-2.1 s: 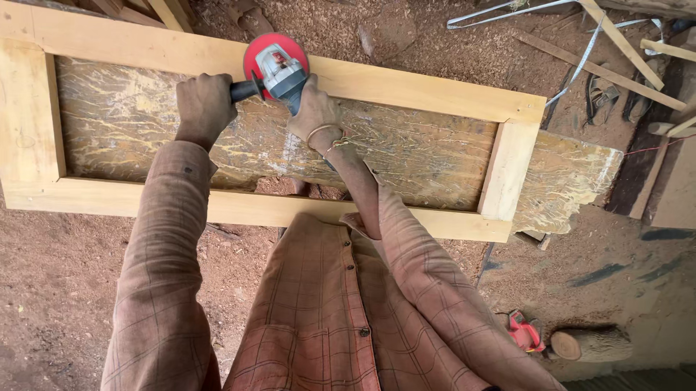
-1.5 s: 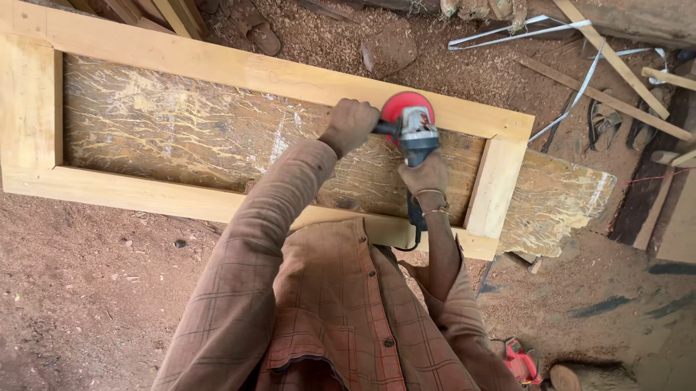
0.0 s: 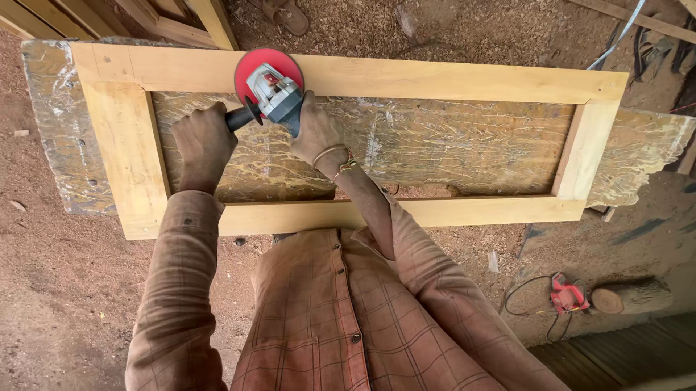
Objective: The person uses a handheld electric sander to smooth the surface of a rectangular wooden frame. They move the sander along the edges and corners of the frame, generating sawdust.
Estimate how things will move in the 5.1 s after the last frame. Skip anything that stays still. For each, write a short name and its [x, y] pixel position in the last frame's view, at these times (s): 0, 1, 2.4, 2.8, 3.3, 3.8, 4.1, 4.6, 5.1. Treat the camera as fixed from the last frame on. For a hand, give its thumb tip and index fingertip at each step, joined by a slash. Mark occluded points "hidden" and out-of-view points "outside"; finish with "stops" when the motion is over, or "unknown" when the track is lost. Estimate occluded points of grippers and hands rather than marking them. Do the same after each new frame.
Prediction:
electric sander with red disc: [277, 98] [518, 92] [351, 97] [480, 104] [523, 91] [410, 95] [302, 97] [195, 104] [229, 114]
left hand: [223, 127]/[222, 125] [463, 80]/[463, 78] [289, 117]/[287, 112] [418, 100]/[418, 101] [468, 82]/[471, 77] [354, 103]/[356, 100] [256, 123]/[256, 121] [167, 146]/[167, 141] [198, 152]/[198, 150]
right hand: [301, 140]/[311, 103] [503, 124]/[531, 104] [358, 136]/[377, 101] [471, 139]/[495, 117] [506, 128]/[532, 108] [405, 134]/[431, 110] [307, 142]/[327, 108] [221, 140]/[223, 95] [248, 155]/[256, 120]

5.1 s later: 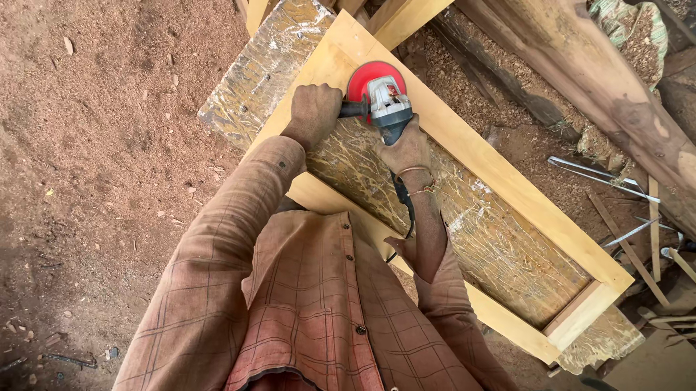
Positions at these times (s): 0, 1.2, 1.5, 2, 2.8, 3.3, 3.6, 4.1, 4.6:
electric sander with red disc: [387, 106] [497, 250] [510, 216] [491, 165] [442, 125] [372, 73] [356, 55] [330, 49] [363, 96]
rectangular wooden frame: [437, 198] [452, 193] [459, 201] [464, 204] [417, 191] stops
left hand: [327, 114]/[327, 112] [384, 222]/[399, 206] [381, 228]/[399, 216] [362, 190]/[369, 165] [308, 126]/[265, 89] [305, 69]/[316, 37] [290, 58]/[282, 37] [272, 48]/[269, 46] [307, 97]/[305, 98]
right hand: [380, 147]/[406, 126] [467, 259]/[490, 264] [482, 227]/[508, 229] [469, 184]/[497, 179] [419, 152]/[449, 143] [356, 115]/[386, 98] [345, 97]/[372, 77] [325, 89]/[359, 58] [357, 133]/[386, 107]

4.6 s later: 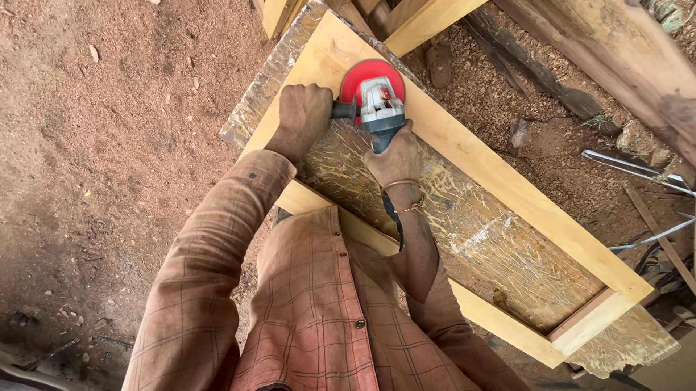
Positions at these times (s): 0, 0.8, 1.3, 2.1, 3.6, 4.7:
electric sander with red disc: [380, 109] [413, 109] [384, 99] [414, 112] [505, 146] [419, 108]
left hand: [320, 109]/[317, 111] [360, 95]/[360, 94] [326, 96]/[326, 95] [356, 112]/[354, 103] [461, 122]/[460, 124] [362, 102]/[362, 102]
right hand: [372, 151]/[405, 122] [396, 147]/[428, 131] [376, 142]/[405, 117] [402, 158]/[431, 135] [479, 177]/[518, 163] [404, 150]/[438, 127]

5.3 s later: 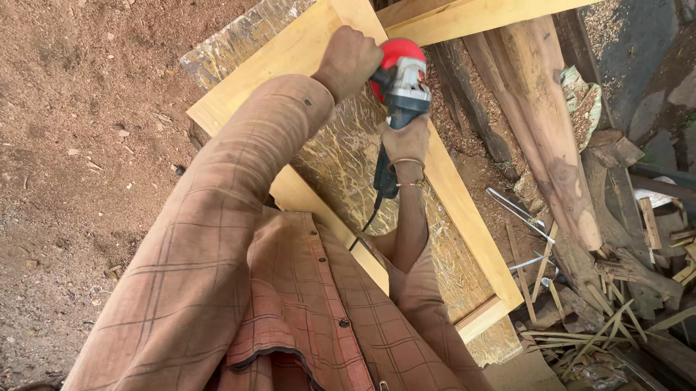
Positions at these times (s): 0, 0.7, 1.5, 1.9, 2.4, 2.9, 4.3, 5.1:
electric sander with red disc: [406, 91] [381, 61] [404, 111] [390, 83] [464, 245] [486, 276] [505, 302] [443, 356]
left hand: [357, 69]/[359, 68] [327, 30]/[332, 25] [363, 90]/[364, 89] [329, 60]/[330, 57] [443, 213]/[439, 211] [476, 247]/[475, 246] [498, 268]/[500, 267] [442, 330]/[442, 330]
right hand: [384, 123]/[418, 111] [360, 106]/[395, 93] [380, 142]/[413, 133] [369, 123]/[412, 107] [442, 262]/[475, 267] [461, 284]/[479, 284] [495, 310]/[507, 315] [431, 360]/[435, 366]

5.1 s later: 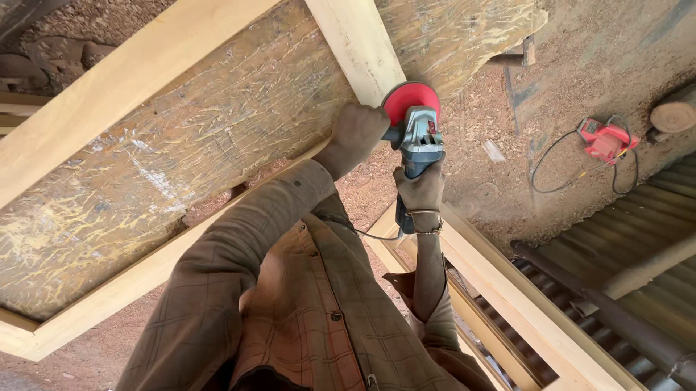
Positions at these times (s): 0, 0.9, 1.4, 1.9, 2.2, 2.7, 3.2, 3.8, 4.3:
electric sander with red disc: [420, 139] [348, 27] [419, 155] [344, 54] outside [234, 29] [138, 82] outside outside
left hand: [375, 130]/[373, 130] [280, 41]/[280, 39] [381, 137]/[379, 141] [282, 63]/[278, 61] outside [190, 80]/[186, 74] [118, 137]/[113, 130] [252, 5]/outside [235, 7]/outside
right hand: [402, 172]/[432, 155] [339, 76]/[381, 39] [399, 178]/[425, 160] [340, 98]/[373, 62] [329, 26]/outside [260, 74]/[268, 23] [187, 121]/[174, 72] [332, 30]/outside [311, 29]/outside

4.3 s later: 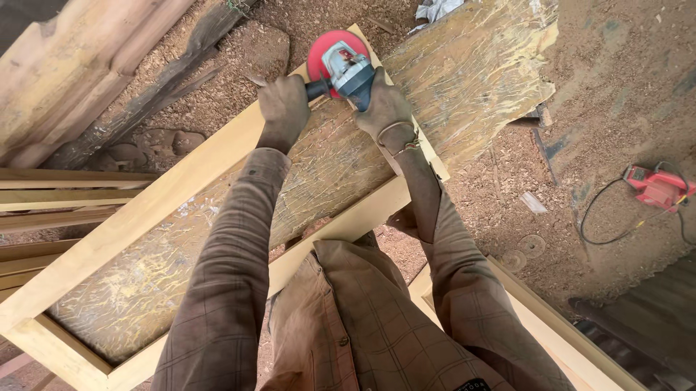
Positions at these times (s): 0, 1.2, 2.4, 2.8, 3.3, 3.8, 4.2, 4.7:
electric sander with red disc: [348, 74] [242, 145] [281, 109] [498, 122] [511, 275] [506, 268] [515, 272] [505, 241]
left hand: [296, 97]/[295, 92] [216, 179]/[215, 174] [252, 151]/[247, 149] [366, 87]/[354, 31] [396, 63]/[381, 7] [406, 80]/[405, 41] [430, 177]/[434, 145] [394, 191]/[397, 174]
right hand: [355, 108]/[377, 73] [264, 178]/[267, 137] [302, 145]/[310, 106] [471, 156]/[504, 139] [481, 281]/[502, 282] [472, 275]/[492, 275] [480, 279]/[501, 279] [474, 257]/[499, 251]

